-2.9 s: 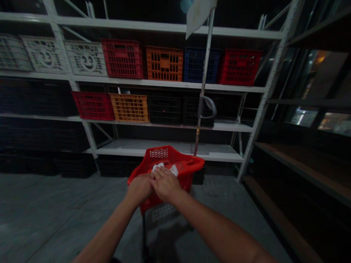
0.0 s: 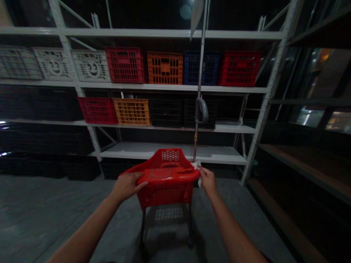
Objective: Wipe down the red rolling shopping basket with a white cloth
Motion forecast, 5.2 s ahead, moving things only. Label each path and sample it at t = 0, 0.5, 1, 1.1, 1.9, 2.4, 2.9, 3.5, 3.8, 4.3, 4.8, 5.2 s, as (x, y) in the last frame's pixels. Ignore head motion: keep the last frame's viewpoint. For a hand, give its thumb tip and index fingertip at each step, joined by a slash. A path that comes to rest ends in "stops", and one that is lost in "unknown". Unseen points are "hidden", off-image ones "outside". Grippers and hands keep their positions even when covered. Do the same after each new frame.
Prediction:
red rolling shopping basket: (166, 180) (165, 181) (160, 183) (161, 184) (168, 190) (180, 187) (181, 189) (178, 190) (179, 189) (180, 192) stops
white cloth: (197, 170) (186, 172) (193, 175) (180, 179) (190, 188) (172, 192) (186, 189) (179, 185) (154, 178) (155, 172) (159, 170) (159, 172)
left hand: (146, 182)/(145, 176) (136, 172)/(136, 172) (176, 191)/(168, 194) (175, 194)/(166, 197) (162, 205)/(153, 207) (157, 196)/(151, 197) (161, 187)/(149, 192) (154, 190)/(143, 192) (155, 190)/(144, 192) (155, 191)/(145, 193) (156, 190)/(145, 194) (156, 192)/(145, 197)
right hand: (198, 168)/(195, 167) (189, 168)/(187, 172) (197, 173)/(194, 171) (188, 179)/(184, 174) (197, 185)/(190, 186) (174, 191)/(168, 187) (191, 194)/(183, 187) (181, 184)/(176, 185) (156, 175)/(153, 176) (158, 174)/(155, 176) (162, 170)/(160, 171) (166, 158)/(164, 160)

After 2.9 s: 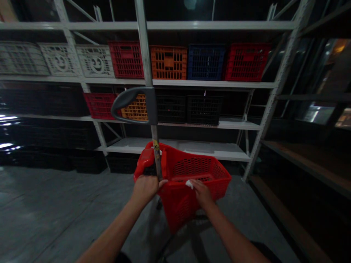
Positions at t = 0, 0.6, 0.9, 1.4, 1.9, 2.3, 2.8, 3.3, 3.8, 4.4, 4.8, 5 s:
red rolling shopping basket: (185, 183) (183, 184) (184, 184) (185, 187) (188, 188) (189, 187) (193, 189) (195, 193) (188, 187) (186, 182) stops
white cloth: (190, 183) (183, 179) (158, 171) (160, 166) (164, 164) (164, 167) (163, 170) (163, 174) (172, 185) (173, 182) (225, 191) (185, 185)
left hand: (166, 180)/(154, 185) (160, 182)/(149, 185) (161, 183)/(150, 185) (161, 184)/(151, 186) (161, 183)/(151, 187) (161, 184)/(151, 189) (162, 187)/(151, 191) (161, 186)/(152, 189) (160, 179)/(149, 181) (158, 174)/(147, 177) (155, 171)/(145, 176) (158, 172)/(147, 175)
right hand: (195, 188)/(187, 181) (185, 178)/(180, 179) (160, 169)/(158, 170) (162, 168)/(159, 170) (167, 165)/(164, 166) (169, 153)/(168, 156) unknown

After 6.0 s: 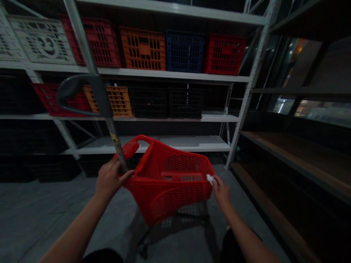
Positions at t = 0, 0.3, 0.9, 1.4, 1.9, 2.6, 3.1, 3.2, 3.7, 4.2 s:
white cloth: (210, 179) (172, 208) (179, 235) (183, 242) (170, 220) (175, 205) (167, 208) (169, 208) (166, 205) (169, 210)
left hand: (131, 171)/(122, 164) (168, 215)/(166, 192) (177, 239)/(181, 235) (179, 250)/(184, 245) (167, 225)/(169, 221) (167, 216)/(166, 216) (161, 210)/(159, 195) (164, 212)/(159, 193) (151, 206)/(151, 188) (150, 200)/(147, 188)
right hand: (213, 182)/(211, 178) (175, 204)/(175, 200) (173, 162)/(175, 164) (166, 153)/(167, 154) (164, 180)/(161, 176) (178, 199)/(176, 199) (174, 204)/(171, 199) (172, 206)/(172, 197) (184, 193)/(184, 196) (192, 183)/(190, 184)

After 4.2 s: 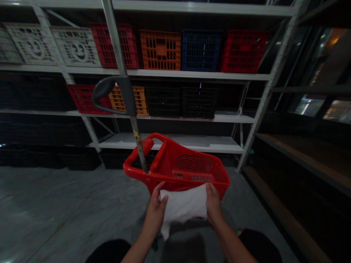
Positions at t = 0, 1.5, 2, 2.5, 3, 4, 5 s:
white cloth: (184, 206) (177, 214) (168, 207) (153, 172) (158, 169) (165, 173) (176, 175)
left hand: (167, 194)/(163, 183) (180, 207)/(181, 211) (162, 204)/(168, 198) (149, 165)/(144, 167) (148, 161)/(143, 163) stops
right hand: (206, 183)/(203, 183) (180, 193)/(177, 192) (179, 211)/(166, 208) (156, 179)/(149, 170) (160, 178)/(154, 169) (168, 177)/(167, 177) (180, 178)/(177, 177)

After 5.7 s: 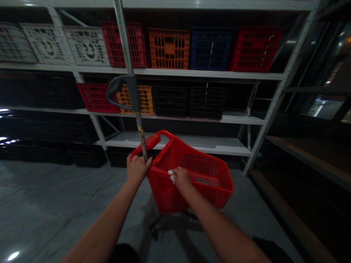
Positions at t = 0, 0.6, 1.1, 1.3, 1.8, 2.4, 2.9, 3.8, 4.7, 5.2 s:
red rolling shopping basket: (183, 175) (183, 175) (182, 175) (180, 170) (176, 168) (173, 168) (173, 168) (176, 170) (184, 172) (184, 177)
white cloth: (171, 175) (172, 175) (221, 187) (195, 180) (219, 183) (209, 190) (208, 195) (216, 182) (204, 202) (223, 186)
left hand: (152, 159)/(147, 161) (152, 159)/(147, 161) (152, 156)/(143, 150) (178, 170)/(176, 162) (192, 178)/(189, 178) (203, 185)/(201, 190) (200, 186)/(198, 192) (197, 193)/(196, 199) (187, 197)/(186, 202) (182, 196)/(183, 198)
right hand: (174, 175)/(171, 174) (176, 176)/(172, 174) (223, 186)/(218, 184) (202, 181)/(196, 179) (222, 186)/(216, 183) (213, 189)/(208, 187) (212, 195)/(207, 192) (218, 182)/(214, 183) (207, 206)/(202, 203) (223, 186)/(220, 185)

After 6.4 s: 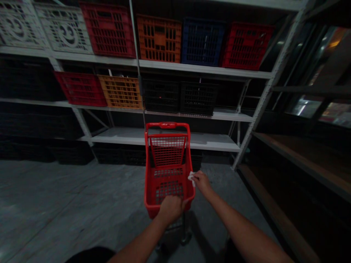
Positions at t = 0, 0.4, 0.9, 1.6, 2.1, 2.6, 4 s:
white cloth: (191, 178) (189, 192) (186, 178) (175, 177) (179, 172) (166, 184) (161, 181)
left hand: (187, 200)/(180, 204) (184, 197)/(177, 201) (177, 199)/(170, 203) (167, 201)/(160, 200) (165, 200)/(162, 201) (158, 195)/(154, 200) unknown
right hand: (192, 178)/(189, 178) (189, 193)/(185, 191) (186, 180)/(183, 179) (175, 179)/(171, 180) (179, 177)/(174, 175) (167, 190)/(160, 186) (165, 186)/(158, 182)

